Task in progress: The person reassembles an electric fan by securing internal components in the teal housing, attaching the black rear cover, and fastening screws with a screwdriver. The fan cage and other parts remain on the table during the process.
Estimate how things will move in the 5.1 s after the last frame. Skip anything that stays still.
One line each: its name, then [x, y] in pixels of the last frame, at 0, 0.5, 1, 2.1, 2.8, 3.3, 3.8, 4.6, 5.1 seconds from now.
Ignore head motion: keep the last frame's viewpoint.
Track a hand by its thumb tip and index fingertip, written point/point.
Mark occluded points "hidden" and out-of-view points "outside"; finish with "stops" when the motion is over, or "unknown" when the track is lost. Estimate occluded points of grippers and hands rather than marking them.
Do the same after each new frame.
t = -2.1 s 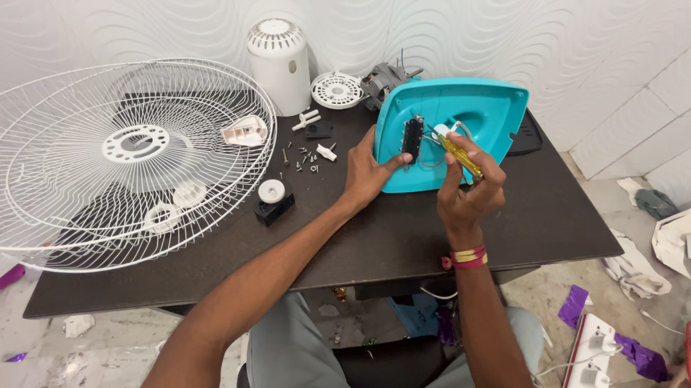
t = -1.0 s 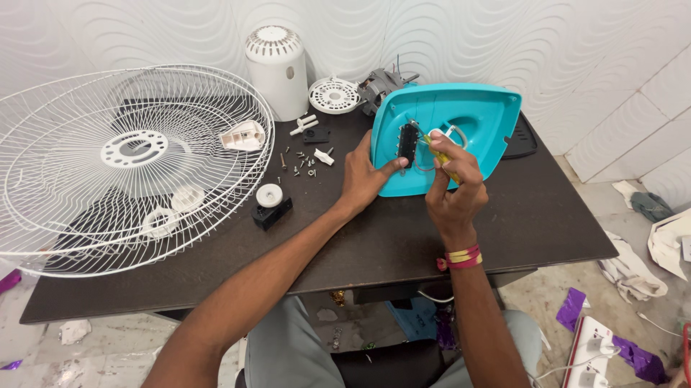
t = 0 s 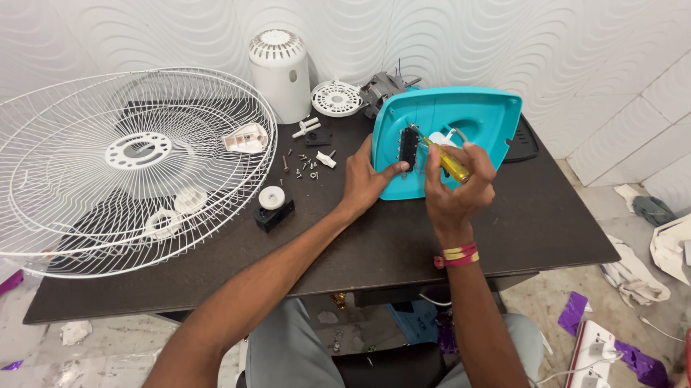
yellow screwdriver: [443, 157] [431, 148] [434, 152] [430, 152] [427, 149] [425, 145] [432, 149] [434, 152] [438, 151]
right hand: [432, 146]/[466, 146] [435, 154]/[435, 147] [437, 166]/[444, 140] [417, 157]/[438, 137] [419, 158]/[437, 143] [432, 157]/[436, 138] [441, 160]/[447, 136] [439, 162]/[438, 151] [434, 160]/[447, 144]

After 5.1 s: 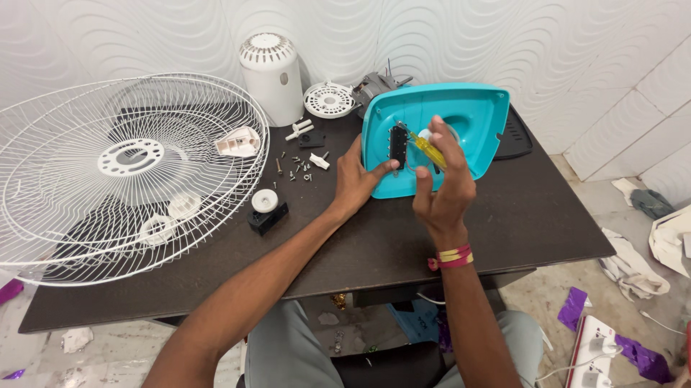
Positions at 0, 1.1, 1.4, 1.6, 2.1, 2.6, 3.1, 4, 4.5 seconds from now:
yellow screwdriver: [428, 150] [425, 147] [422, 148] [418, 149] [416, 150] [439, 163] [408, 216] [394, 211] [386, 208]
right hand: [424, 159]/[436, 143] [433, 149]/[433, 136] [423, 149]/[427, 141] [418, 148]/[425, 144] [410, 150]/[429, 146] [446, 158]/[459, 158] [421, 226]/[422, 219] [312, 169]/[307, 161] [307, 159]/[311, 158]

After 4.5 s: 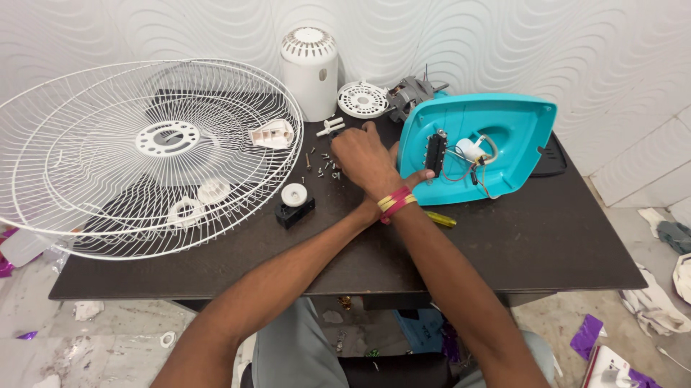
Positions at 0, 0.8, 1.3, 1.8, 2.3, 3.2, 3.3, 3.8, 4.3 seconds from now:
small metal screw: hidden [397, 170] [440, 187] [434, 183] stops
left hand: [433, 173]/[416, 140] [421, 174]/[415, 156] [431, 184]/[419, 152] [430, 183]/[420, 152] [430, 184]/[420, 156] [420, 184]/[418, 153] stops
right hand: [341, 158]/[345, 157] [395, 171]/[407, 166] [443, 189]/[447, 184] [438, 187]/[440, 181] [437, 185]/[440, 180] [438, 181]/[445, 186] [438, 182]/[445, 189] [437, 182]/[444, 190] [444, 179]/[448, 196]

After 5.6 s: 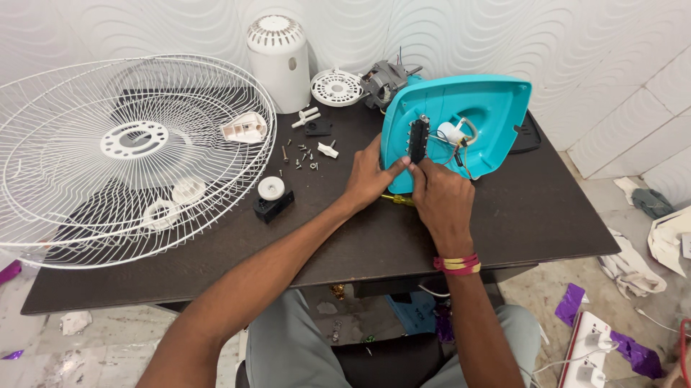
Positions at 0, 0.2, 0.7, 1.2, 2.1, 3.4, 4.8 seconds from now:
yellow screwdriver: [405, 199] [405, 199] [407, 200] [434, 199] [448, 199] [446, 199] [439, 197]
right hand: [413, 164]/[420, 176] [412, 167]/[426, 178] [405, 204]/[409, 193] [438, 199]/[441, 190] [442, 198]/[444, 188] [436, 190]/[449, 203] [435, 190]/[453, 210]

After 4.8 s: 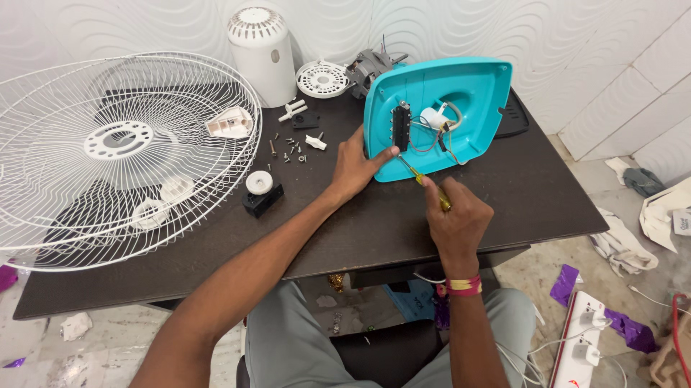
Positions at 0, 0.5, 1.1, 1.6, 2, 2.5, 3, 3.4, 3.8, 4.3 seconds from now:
yellow screwdriver: [426, 183] [424, 183] [424, 181] [425, 182] [422, 183] [422, 182] [427, 181] [424, 179] [419, 176] [413, 174]
right hand: [424, 177]/[443, 197] [418, 182]/[434, 185] [425, 189]/[439, 176] [410, 183]/[432, 184] [420, 190]/[430, 178] [411, 183]/[429, 185] [421, 179]/[433, 181] [423, 180]/[431, 183] [414, 181]/[423, 179] [404, 189]/[420, 183]

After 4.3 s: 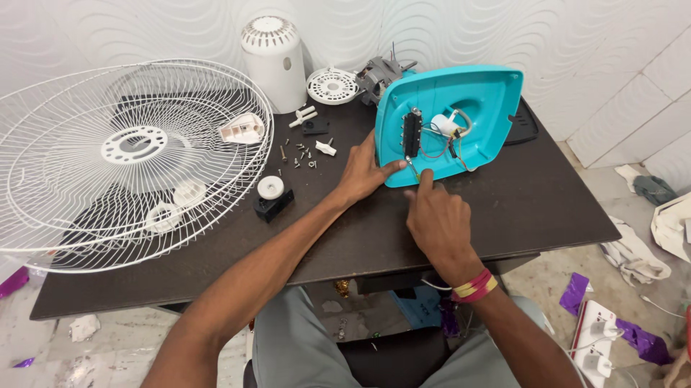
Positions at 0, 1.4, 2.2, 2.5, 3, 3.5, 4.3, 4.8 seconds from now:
yellow screwdriver: [420, 180] [418, 184] [416, 180] [416, 183] [416, 197] [403, 212] stops
left hand: [405, 163]/[392, 127] [389, 164]/[389, 124] [386, 165]/[389, 122] [389, 161]/[388, 126] [387, 163]/[383, 130] [384, 141]/[372, 132] [377, 134]/[370, 128] [377, 133]/[371, 129]
right hand: [411, 195]/[427, 189] [414, 182]/[409, 193] [422, 178]/[425, 181] [420, 181]/[419, 188] [408, 199]/[413, 192] [417, 186]/[423, 182] [485, 134]/[490, 139] [481, 133]/[491, 124]

